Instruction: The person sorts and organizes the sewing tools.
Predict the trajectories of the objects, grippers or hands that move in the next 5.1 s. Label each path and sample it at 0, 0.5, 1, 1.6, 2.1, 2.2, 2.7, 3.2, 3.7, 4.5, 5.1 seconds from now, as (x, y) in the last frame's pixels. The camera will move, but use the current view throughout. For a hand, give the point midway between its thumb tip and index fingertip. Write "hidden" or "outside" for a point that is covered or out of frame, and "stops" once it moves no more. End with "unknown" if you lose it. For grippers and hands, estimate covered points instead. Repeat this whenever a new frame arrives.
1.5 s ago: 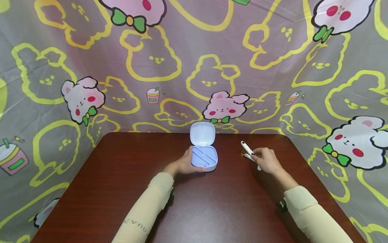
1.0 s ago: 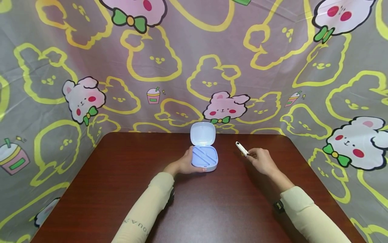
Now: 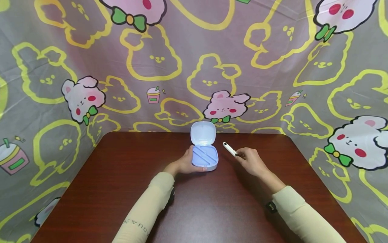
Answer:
white and black thread snips: (232, 151) (224, 151) (217, 152) (211, 155) (209, 155) (208, 156) (207, 155) stops
right hand: (235, 157) (228, 157) (221, 158) (215, 159) (213, 161) (213, 161) (210, 160) (208, 159) (206, 157) (207, 159) (211, 166)

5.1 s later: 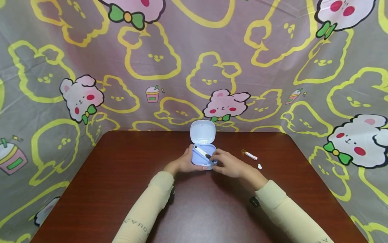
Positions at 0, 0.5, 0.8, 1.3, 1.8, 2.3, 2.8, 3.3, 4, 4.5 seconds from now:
small white needle threader: (259, 166) (259, 166) (259, 166) (259, 166) (259, 166) (259, 166) (259, 165) (262, 164) (259, 158) (248, 159)
right hand: (211, 166) (220, 166) (230, 164) (244, 160) (257, 161) (261, 166) (261, 168) (265, 167) (260, 159) (249, 160)

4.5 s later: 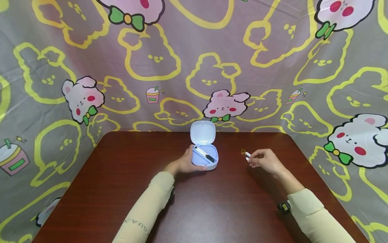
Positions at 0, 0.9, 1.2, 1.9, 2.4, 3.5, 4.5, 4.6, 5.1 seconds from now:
small white needle threader: (248, 159) (227, 160) (222, 159) (211, 158) (203, 159) stops
right hand: (249, 161) (228, 161) (223, 160) (213, 159) (204, 159) (201, 160) (209, 163) (211, 163) (221, 162)

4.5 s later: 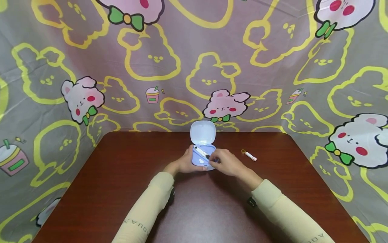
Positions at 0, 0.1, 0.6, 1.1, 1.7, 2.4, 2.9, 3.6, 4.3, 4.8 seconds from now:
white needle tube: (250, 157) (250, 157) (250, 157) (250, 157) (250, 157) (250, 157) (248, 155) (246, 159) (237, 156) (229, 151)
right hand: (209, 163) (211, 163) (221, 162) (235, 156) (246, 152) (249, 153) (247, 155) (244, 158) (236, 154) (227, 149)

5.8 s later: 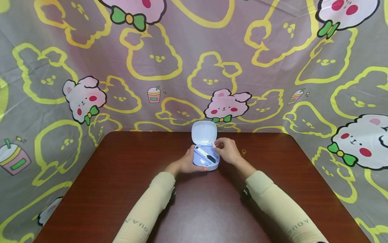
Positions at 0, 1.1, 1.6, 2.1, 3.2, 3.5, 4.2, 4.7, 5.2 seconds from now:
white needle tube: (214, 146) (206, 150) stops
gold thimble ring: (244, 151) (244, 151) (244, 151) (244, 151) (244, 151) (244, 151) (239, 153) (229, 152) (219, 149)
right hand: (214, 146) (208, 150) (211, 151) (220, 154) (241, 151) (242, 151) (238, 155) (228, 152) (219, 149)

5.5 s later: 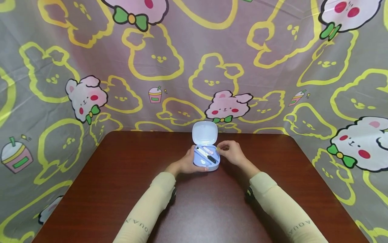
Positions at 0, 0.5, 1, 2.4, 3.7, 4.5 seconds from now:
left hand: (202, 158) (202, 157) (202, 157) (194, 129) (196, 140) (198, 155)
right hand: (217, 149) (214, 148) (212, 150) (216, 131) (218, 145) (215, 154)

